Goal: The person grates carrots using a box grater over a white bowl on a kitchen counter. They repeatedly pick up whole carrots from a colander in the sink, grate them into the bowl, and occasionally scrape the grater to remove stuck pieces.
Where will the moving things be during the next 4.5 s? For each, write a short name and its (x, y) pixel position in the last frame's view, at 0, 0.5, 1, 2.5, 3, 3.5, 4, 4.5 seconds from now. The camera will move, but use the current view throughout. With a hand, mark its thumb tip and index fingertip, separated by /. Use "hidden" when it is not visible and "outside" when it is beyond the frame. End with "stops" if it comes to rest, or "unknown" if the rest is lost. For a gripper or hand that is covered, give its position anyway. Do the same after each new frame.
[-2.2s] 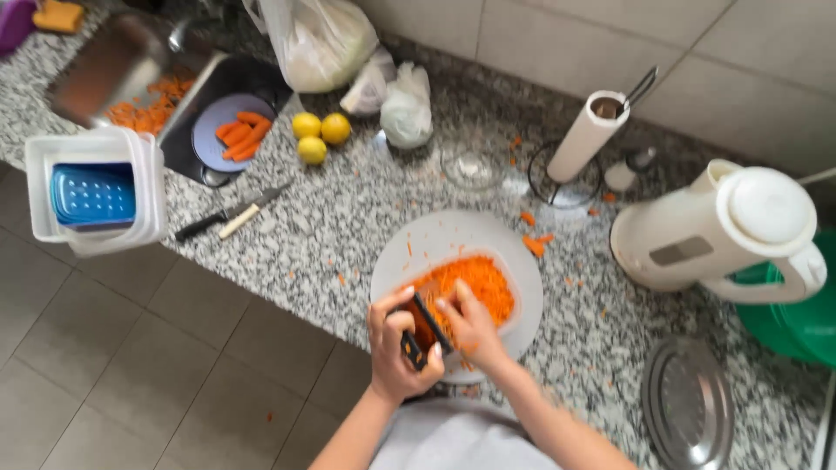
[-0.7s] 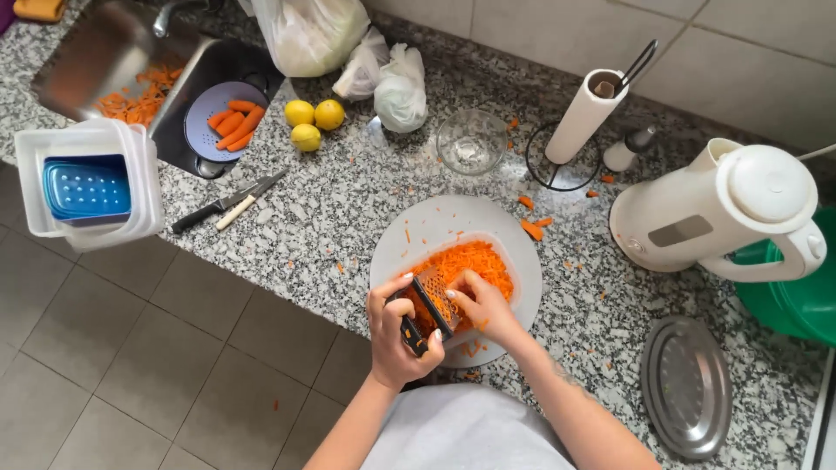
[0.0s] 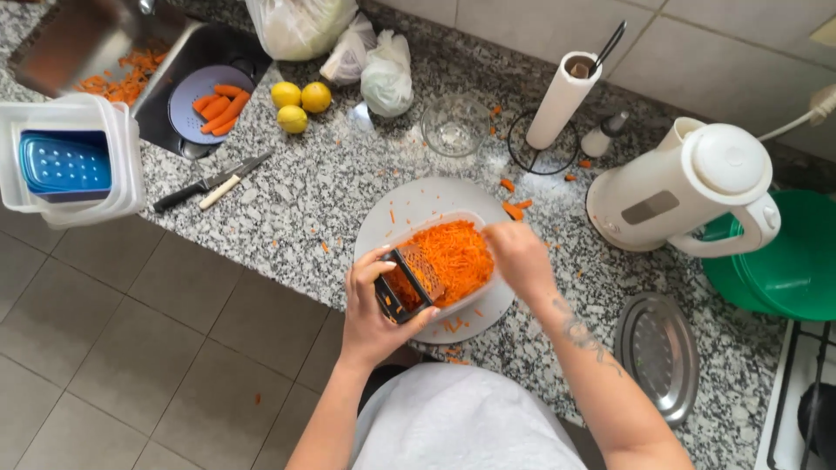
metal box grater with black handle: (408, 283) (413, 292) (416, 283) (429, 246) (393, 210) (398, 214) (394, 205) (409, 209)
small carrot stub: (487, 234) (526, 237) stops
left hand: (434, 313)/(391, 278) (446, 323)/(389, 293) (443, 313)/(384, 288) (421, 280)/(397, 214) (362, 204)/(376, 222) (373, 201)/(382, 224) (371, 189)/(373, 211) (393, 191)/(374, 214)
right hand: (492, 242)/(482, 237) (459, 272)/(431, 243) (468, 270)/(447, 249) (449, 288)/(450, 206) (457, 268)/(447, 259) (407, 250)/(403, 246) (465, 282)/(450, 263) (402, 213)/(375, 184)

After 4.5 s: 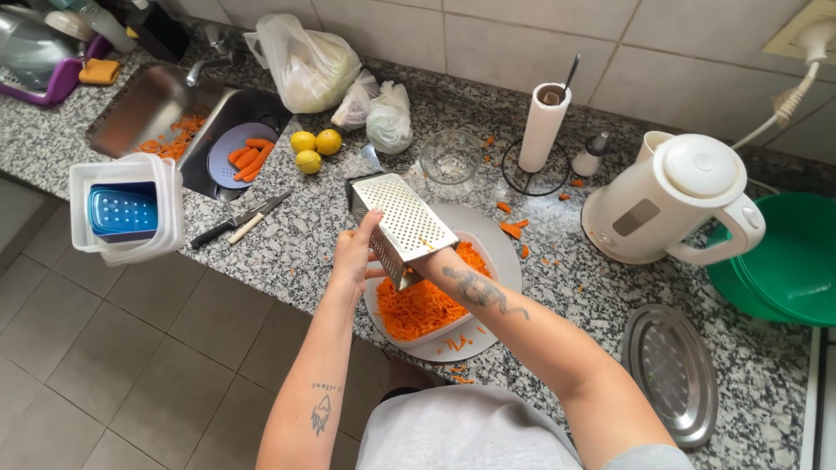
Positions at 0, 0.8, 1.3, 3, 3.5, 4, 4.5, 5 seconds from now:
metal box grater with black handle: (401, 225) (368, 202) (304, 241) hidden hidden (213, 251) (435, 291) (414, 310)
thick peeled carrot: hidden hidden hidden (253, 151) (233, 161) (364, 159) (563, 297) (516, 272)
left hand: (383, 208)/(372, 232) (347, 201)/(332, 218) (280, 252)/(277, 258) unknown
right hand: (397, 231)/(372, 205) (434, 304)/(414, 286) (471, 294)/(441, 275) (238, 176)/(249, 157) (229, 172)/(231, 151) (367, 142)/(362, 150) (556, 297)/(557, 277) (505, 278)/(525, 262)

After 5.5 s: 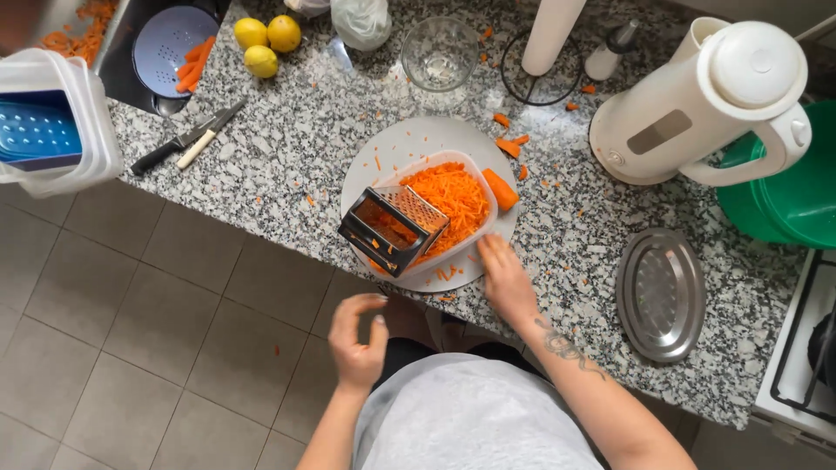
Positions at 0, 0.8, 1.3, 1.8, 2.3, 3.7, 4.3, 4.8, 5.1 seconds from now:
thick peeled carrot: (499, 189) (499, 189) (499, 189) (500, 186) (501, 183) (424, 194) (425, 195) (417, 197) (417, 200)
left hand: (375, 317)/(381, 305) (448, 288)/(469, 285) (482, 363)/(494, 368) (410, 352)/(417, 337) (421, 252)/(379, 192) (407, 232)/(367, 217) (405, 232)/(366, 219) (399, 227)/(364, 210) (396, 230)/(361, 213)
right hand: (493, 268)/(479, 239) (461, 342)/(447, 340) (481, 338)/(473, 337) (475, 201)/(461, 173) (500, 196)/(509, 172) (409, 191)/(430, 193) (412, 189)/(430, 195) (411, 189)/(426, 203) (409, 193)/(425, 204)

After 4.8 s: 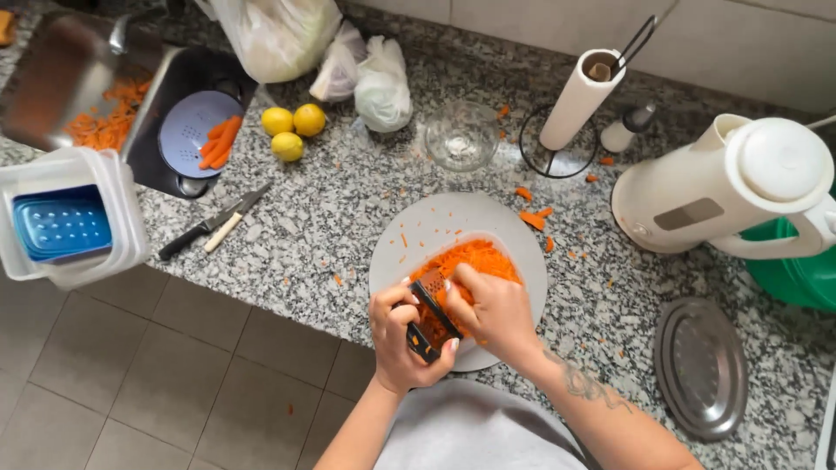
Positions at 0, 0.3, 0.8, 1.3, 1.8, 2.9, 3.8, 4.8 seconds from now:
thick peeled carrot: (458, 292) (457, 292) (463, 278) (466, 285) (460, 292) (448, 284) (448, 284) (453, 277)
right hand: (452, 285)/(468, 299) (448, 286)/(465, 296) (457, 273)/(469, 285) (451, 283)/(465, 285) (446, 285)/(464, 296) (433, 277)/(453, 288) (442, 278)/(447, 278) (452, 272)/(451, 272)

